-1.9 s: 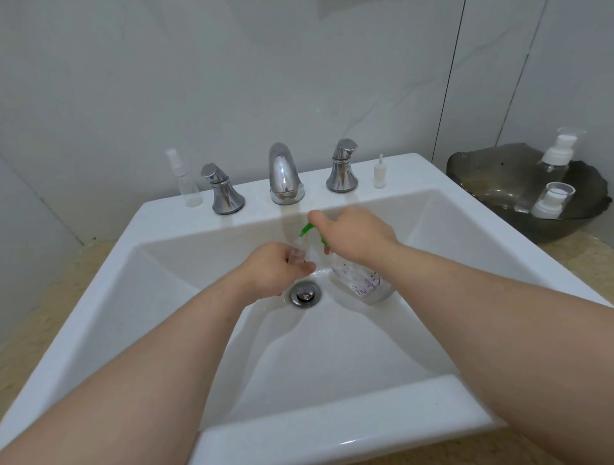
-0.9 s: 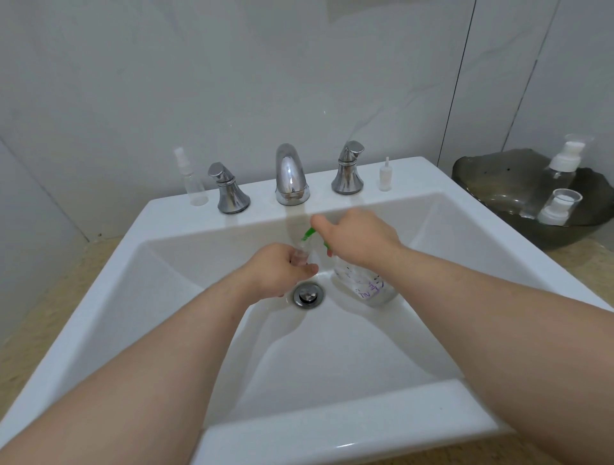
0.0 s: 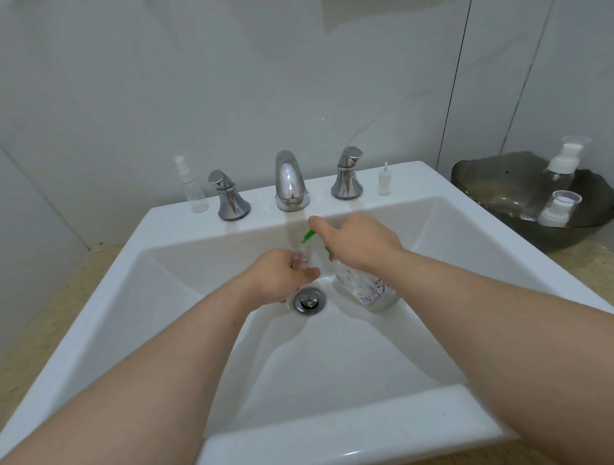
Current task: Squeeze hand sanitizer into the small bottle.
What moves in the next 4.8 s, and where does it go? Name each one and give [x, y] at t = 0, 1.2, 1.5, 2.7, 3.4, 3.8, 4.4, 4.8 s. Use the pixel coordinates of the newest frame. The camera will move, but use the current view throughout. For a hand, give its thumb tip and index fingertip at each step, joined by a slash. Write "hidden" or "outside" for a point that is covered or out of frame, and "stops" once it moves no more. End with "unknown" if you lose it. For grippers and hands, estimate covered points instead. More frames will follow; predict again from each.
left hand: [317, 269]/[301, 277] [319, 261]/[304, 279] [319, 265]/[303, 280] [318, 264]/[304, 281] [318, 267]/[308, 276] [320, 269]/[307, 272] [316, 264]/[310, 263] [314, 273]/[310, 271]

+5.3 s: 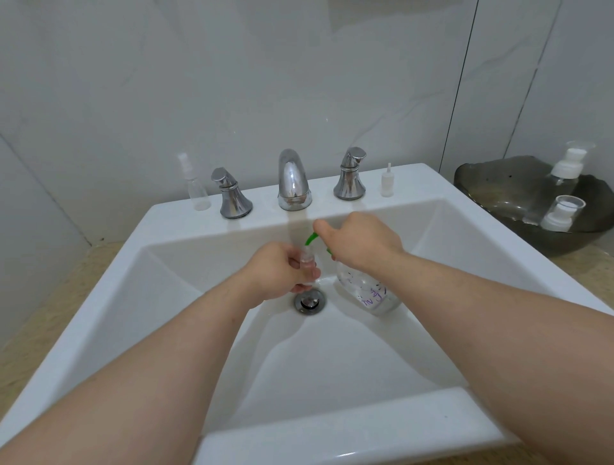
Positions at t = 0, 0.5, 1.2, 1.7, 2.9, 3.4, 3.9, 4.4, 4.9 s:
right hand: [322, 221]/[339, 244] [325, 222]/[340, 245] [320, 220]/[337, 244] [324, 222]/[338, 245] [322, 222]/[337, 245] [325, 223]/[337, 244] [319, 220]/[338, 244] [323, 221]/[339, 244] [319, 204]/[339, 246]

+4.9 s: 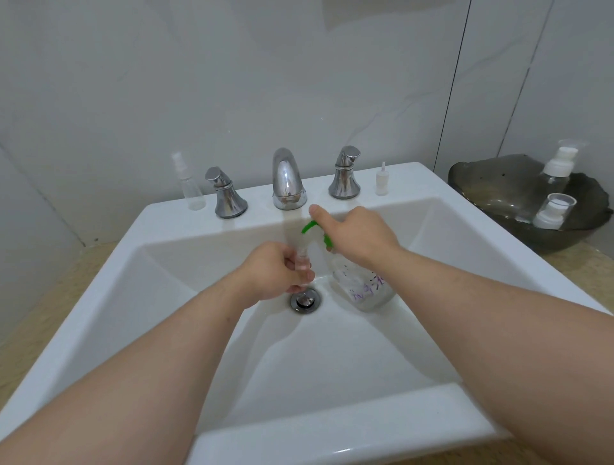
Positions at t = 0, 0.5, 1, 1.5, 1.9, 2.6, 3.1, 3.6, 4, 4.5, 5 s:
clear sanitizer bottle with green pump: [357, 275] [368, 270] stops
small clear bottle: [302, 263] [316, 255] [331, 240] [327, 230] [328, 227] [330, 229] [329, 230] [332, 226] [333, 225] [332, 225] [330, 221]
white spray cap: [382, 181] [382, 181] [379, 179] [382, 116] [356, 153] [341, 188] [335, 196] [340, 192] [339, 201] [341, 196] [336, 190]
left hand: [310, 275]/[306, 271] [323, 269]/[314, 265] [341, 252]/[332, 246] [339, 242]/[330, 239] [338, 241]/[325, 231] [341, 242]/[331, 232] [336, 239]/[330, 232] [333, 229]/[336, 225] [333, 232]/[336, 224] [333, 231]/[333, 225] [332, 226]/[332, 223]
right hand: [314, 203]/[334, 245] [360, 200]/[358, 227] [363, 179]/[376, 160] [366, 110]/[370, 104] [342, 173]/[344, 175] [330, 202]/[328, 202] [337, 213]/[322, 196] [328, 199]/[319, 190] [318, 166]/[363, 192] [322, 193]/[351, 203] [322, 192]/[338, 200]

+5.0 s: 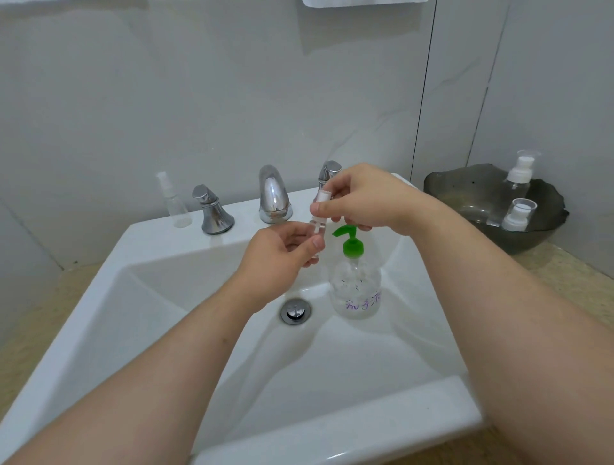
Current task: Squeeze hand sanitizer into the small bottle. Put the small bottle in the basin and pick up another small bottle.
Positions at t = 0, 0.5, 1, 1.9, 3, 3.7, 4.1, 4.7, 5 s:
small clear bottle: [317, 233] [303, 228] [313, 221] [353, 182] hidden hidden [450, 204] stops
white spray cap: [321, 203] [314, 201] [330, 195] [383, 144] hidden hidden [453, 189] stops
left hand: [319, 237]/[319, 234] [321, 235]/[306, 234] [306, 209]/[323, 239] [325, 222]/[332, 247] [328, 238]/[320, 263] [331, 239]/[319, 264] [251, 262]/[237, 277] [151, 185]/[130, 174] [169, 182]/[156, 188]
right hand: [308, 206]/[323, 213] [300, 205]/[317, 218] [306, 206]/[324, 204] [355, 150]/[367, 155] [454, 193]/[453, 189] [444, 175]/[449, 160] [330, 155]/[355, 181] [284, 201]/[323, 216] [288, 202]/[323, 216]

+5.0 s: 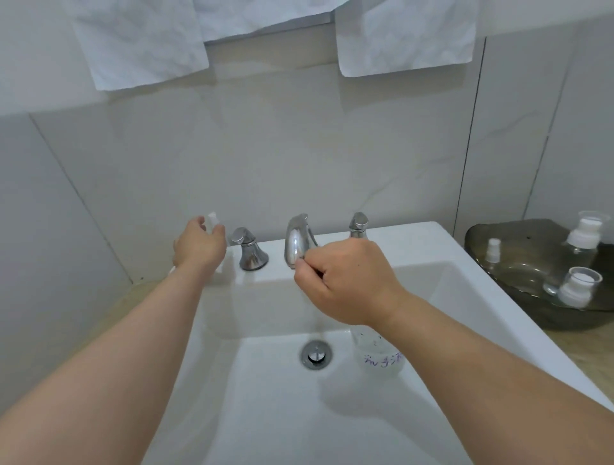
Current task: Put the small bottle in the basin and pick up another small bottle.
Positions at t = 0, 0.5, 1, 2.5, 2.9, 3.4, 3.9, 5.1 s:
small clear bottle: [217, 251] [178, 195] [301, 226] [323, 238] [325, 235] [363, 294] [359, 288] [335, 322]
white spray cap: [211, 223] [173, 159] [329, 198] [362, 230] [391, 209] [419, 219] [406, 220] [391, 237]
left hand: [218, 221]/[208, 224] [174, 170]/[172, 176] [310, 232]/[298, 204] [329, 237]/[314, 222] [330, 238]/[312, 224] [375, 285]/[376, 290] [347, 277]/[358, 302] [333, 308]/[343, 333]
right hand: [305, 258]/[335, 276] [338, 225]/[362, 255] [370, 183]/[349, 213] [358, 205]/[351, 200] [392, 201]/[379, 201] [414, 217]/[414, 222] [409, 215]/[397, 214] [389, 239]/[394, 227]

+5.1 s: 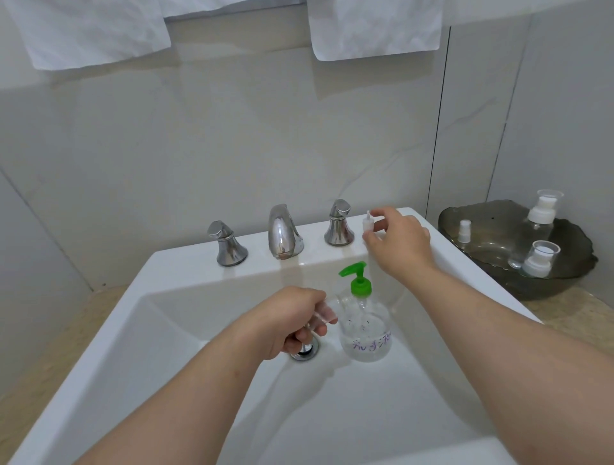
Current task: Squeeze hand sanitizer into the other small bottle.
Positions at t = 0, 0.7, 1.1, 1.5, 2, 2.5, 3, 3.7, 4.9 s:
small clear bottle: [321, 312] [323, 328] [322, 303] [323, 296] [315, 282] [311, 294] [320, 290] [312, 306] [312, 305]
left hand: [319, 297]/[331, 321] [325, 331]/[327, 329] [327, 322]/[319, 306] [331, 313]/[323, 296] [324, 286]/[318, 275] [319, 304]/[312, 294] [323, 321]/[318, 303] [289, 328]/[310, 313] [297, 305]/[312, 307]
right hand: [369, 225]/[372, 214] [360, 204]/[357, 209] [372, 245]/[348, 266] [345, 257]/[336, 290] [340, 248]/[339, 296] [332, 249]/[334, 286] [340, 245]/[347, 289] [328, 251]/[335, 297] [340, 265]/[345, 280]

